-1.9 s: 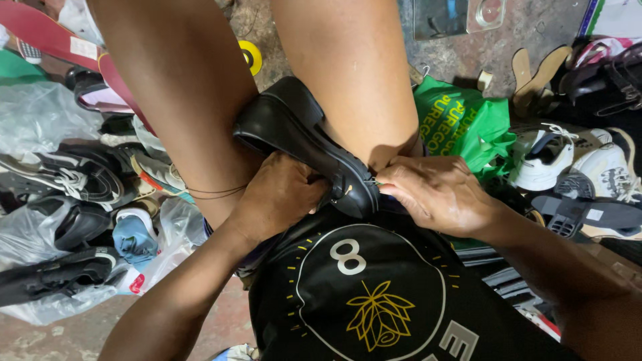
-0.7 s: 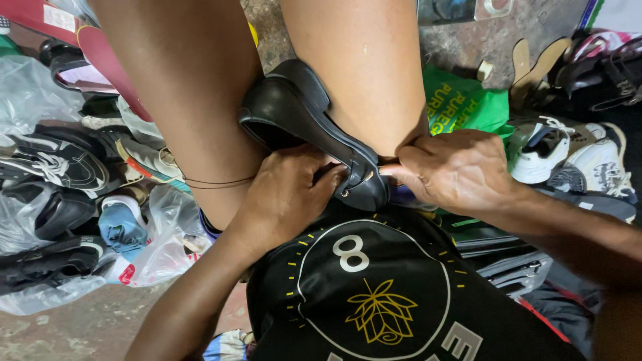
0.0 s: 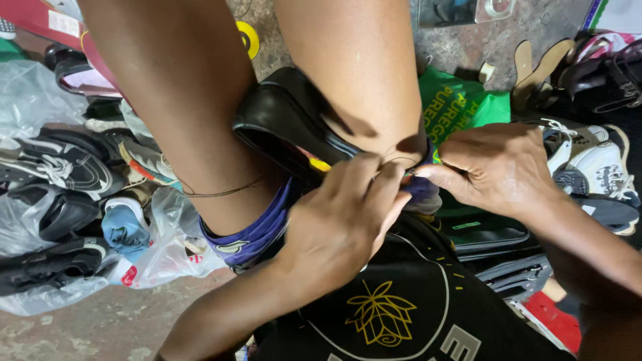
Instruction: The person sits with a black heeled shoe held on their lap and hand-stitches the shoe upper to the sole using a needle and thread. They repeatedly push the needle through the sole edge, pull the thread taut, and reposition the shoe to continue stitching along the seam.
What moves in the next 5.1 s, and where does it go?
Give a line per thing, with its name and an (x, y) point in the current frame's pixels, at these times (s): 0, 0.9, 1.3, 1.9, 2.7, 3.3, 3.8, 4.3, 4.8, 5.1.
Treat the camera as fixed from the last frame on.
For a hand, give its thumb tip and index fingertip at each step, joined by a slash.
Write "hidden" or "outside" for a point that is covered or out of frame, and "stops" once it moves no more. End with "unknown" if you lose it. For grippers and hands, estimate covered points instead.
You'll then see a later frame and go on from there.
black heeled shoe: (291, 125) (295, 124) (291, 121) (287, 118) (307, 136) (310, 136) (308, 138) (297, 129) (287, 115) (292, 120)
stitching awl needle: (421, 168) (446, 185) (436, 185) (420, 185) (399, 181) (409, 185) (397, 180) (394, 170) (360, 144) (387, 145)
dark sewing thread: (226, 192) (234, 191) (229, 192) (229, 193) (225, 190) (204, 189) (213, 194) (208, 192) (191, 195) (208, 194)
left hand: (401, 196)/(391, 165) (399, 213)/(413, 123) (402, 220)/(389, 108) (359, 209)/(376, 153) (151, 191)/(139, 207) (327, 182)/(307, 176) (317, 177)/(287, 192) (327, 180)/(319, 174) (318, 180)/(315, 163) (344, 183)/(322, 157)
right hand: (423, 174)/(455, 167) (412, 195)/(409, 189) (482, 101)/(478, 105) (420, 180)/(404, 158) (362, 208)/(370, 166) (395, 218)/(390, 153) (393, 194)/(400, 179) (390, 166)/(389, 177) (331, 140)/(354, 157) (384, 144)/(375, 151)

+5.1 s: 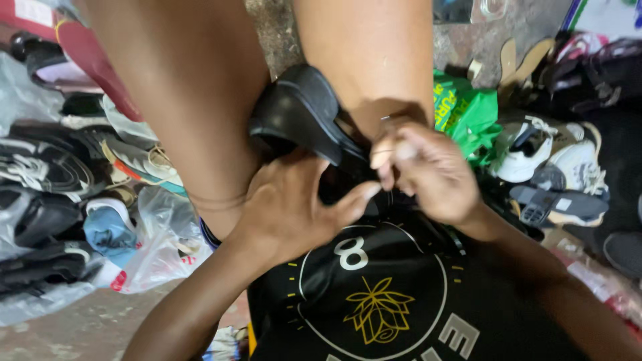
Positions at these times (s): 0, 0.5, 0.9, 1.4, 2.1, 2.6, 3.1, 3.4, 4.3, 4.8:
black heeled shoe: (306, 125) (323, 161) (319, 170) (313, 157) (308, 130) (321, 135) (318, 136) (317, 136) (316, 135) (322, 134)
stitching awl needle: (403, 151) (407, 187) (398, 190) (389, 180) (369, 176) (408, 173) (411, 172) (408, 173) (385, 182) (397, 160)
dark sewing thread: (221, 204) (223, 208) (221, 211) (221, 205) (222, 203) (241, 193) (202, 194) (217, 195) (224, 197) (228, 196)
left hand: (360, 189)/(337, 163) (350, 196)/(347, 186) (351, 199)/(353, 185) (357, 198)/(345, 174) (354, 194)/(327, 175) (179, 189)/(176, 190) (284, 216)/(271, 214) (307, 174)/(308, 180) (336, 186)/(330, 185) (342, 183)/(343, 172)
right hand: (400, 150)/(390, 156) (434, 193)/(416, 179) (420, 215)/(397, 194) (422, 201)/(393, 185) (383, 184)/(383, 175) (397, 181)/(398, 173) (410, 178)/(398, 168) (406, 181)/(398, 171) (392, 191)/(394, 177) (401, 175)/(411, 149)

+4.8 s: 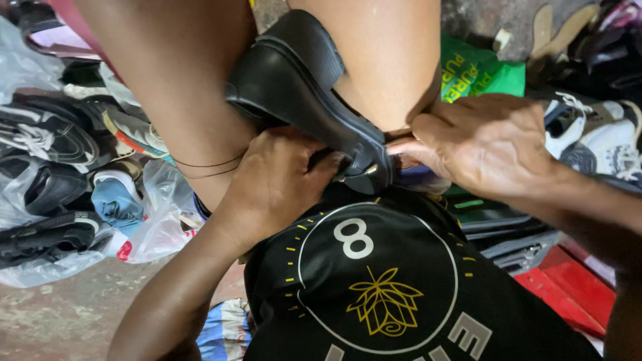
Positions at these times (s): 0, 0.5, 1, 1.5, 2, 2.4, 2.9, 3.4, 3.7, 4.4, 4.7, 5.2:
black heeled shoe: (309, 98) (310, 97) (302, 85) (291, 92) (285, 91) (283, 88) (285, 94) (306, 107) (305, 106) (308, 106) (305, 105) (303, 104)
stitching awl needle: (401, 134) (422, 142) (446, 150) (472, 159) (511, 155) (450, 155) (406, 155) (429, 163) (406, 156) (426, 160) (438, 149) (473, 118)
dark sewing thread: (211, 168) (221, 170) (230, 172) (223, 172) (213, 172) (215, 169) (218, 171) (196, 172) (225, 165) (183, 168) stops
left hand: (336, 158)/(338, 146) (369, 177)/(350, 161) (391, 154)/(398, 134) (406, 194)/(415, 103) (414, 198)/(406, 97) (413, 205)/(398, 82) (416, 202)/(401, 87) (294, 187)/(269, 192) (130, 159)/(116, 210) (320, 168)/(301, 149) (309, 161)/(307, 150) (297, 158)/(293, 147)
right hand: (405, 152)/(418, 122) (440, 158)/(489, 142) (398, 183)/(412, 143) (430, 176)/(431, 169) (450, 171)/(452, 164) (465, 74)/(462, 76) (432, 159)/(418, 130) (396, 192)/(397, 131) (360, 186)/(370, 135) (406, 196)/(400, 115) (399, 192)/(400, 126) (440, 136)/(434, 144)

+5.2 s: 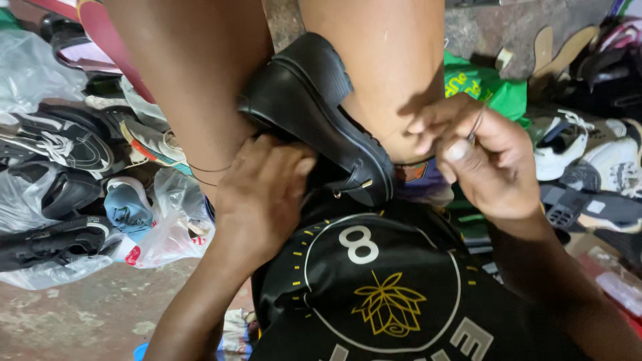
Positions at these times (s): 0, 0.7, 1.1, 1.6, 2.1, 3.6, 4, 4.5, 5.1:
black heeled shoe: (316, 115) (300, 95) (303, 100) (319, 129) (314, 137) (327, 119) (325, 120) (318, 121) (317, 119)
stitching awl needle: (473, 130) (380, 150) (377, 129) (428, 152) (389, 185) (413, 161) (417, 161) (394, 167) (386, 172)
dark sewing thread: (209, 172) (198, 172) (204, 174) (212, 190) (211, 188) (240, 177) (193, 175) (210, 180) (218, 177)
left hand: (309, 165)/(306, 155) (329, 176)/(300, 178) (326, 174)/(304, 162) (349, 176)/(341, 159) (347, 181)/(338, 172) (161, 176)/(155, 174) (288, 200)/(277, 190) (315, 163)/(311, 163) (335, 173)/(325, 173)
right hand: (443, 146)/(438, 154) (342, 142)/(367, 156) (363, 136)/(381, 150) (453, 162)/(436, 148) (420, 206)/(395, 185) (399, 171)/(401, 161) (404, 172)/(399, 160) (400, 176)/(400, 165) (404, 180)/(400, 170)

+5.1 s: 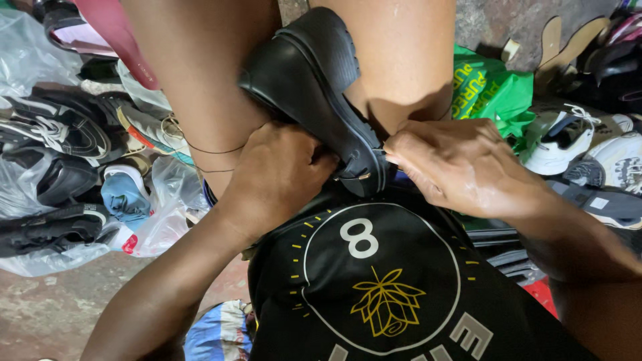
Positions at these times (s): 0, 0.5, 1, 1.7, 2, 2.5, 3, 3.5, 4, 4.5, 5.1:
black heeled shoe: (316, 98) (319, 94) (305, 76) (309, 78) (310, 76) (305, 78) (302, 78) (323, 94) (319, 95) stops
stitching awl needle: (384, 152) (405, 128) (440, 147) (418, 154) (417, 153) (469, 156) (458, 157) (448, 158) (404, 150) (402, 149) (411, 165)
dark sewing thread: (216, 155) (217, 153) (237, 157) (242, 159) (243, 159) (239, 158) (229, 154) (213, 154) (241, 170) (212, 145) (213, 143)
left hand: (334, 154)/(324, 154) (341, 151)/(340, 137) (385, 175)/(379, 147) (401, 172)/(407, 138) (382, 153)/(395, 137) (400, 185)/(421, 104) (403, 184)/(393, 75) (333, 172)/(341, 137) (188, 152)/(180, 180) (317, 156)/(325, 132) (316, 152)/(297, 165)
right hand: (403, 161)/(398, 151) (397, 149)/(433, 124) (436, 157)/(481, 145) (419, 168)/(463, 156) (395, 190)/(410, 145) (423, 174)/(426, 166) (629, 10)/outside (445, 151)/(422, 117) (356, 178)/(370, 128) (361, 180)/(369, 127) (391, 180)/(401, 130)

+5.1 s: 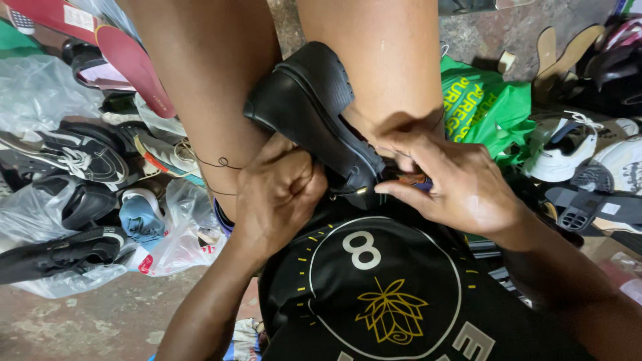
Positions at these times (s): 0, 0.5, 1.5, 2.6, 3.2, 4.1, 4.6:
black heeled shoe: (313, 120) (310, 120) (310, 121) (296, 130) (298, 113) (307, 121) (304, 124)
stitching awl needle: (406, 178) (406, 162) (451, 100) (373, 160) (382, 156) (395, 149) (401, 150)
dark sewing thread: (221, 166) (215, 175) (220, 175) (216, 177) (215, 180) (214, 173) (205, 173)
left hand: (316, 170)/(299, 183) (331, 177)/(327, 166) (353, 164)/(336, 149) (336, 170)/(332, 164) (336, 169)/(325, 167) (289, 197)/(286, 173) (287, 200)/(282, 169)
right hand: (389, 193)/(395, 145) (399, 157)/(398, 165) (433, 101)/(419, 118) (414, 186)/(380, 155) (395, 172)/(385, 156) (386, 159)/(381, 146) (402, 157)/(383, 143)

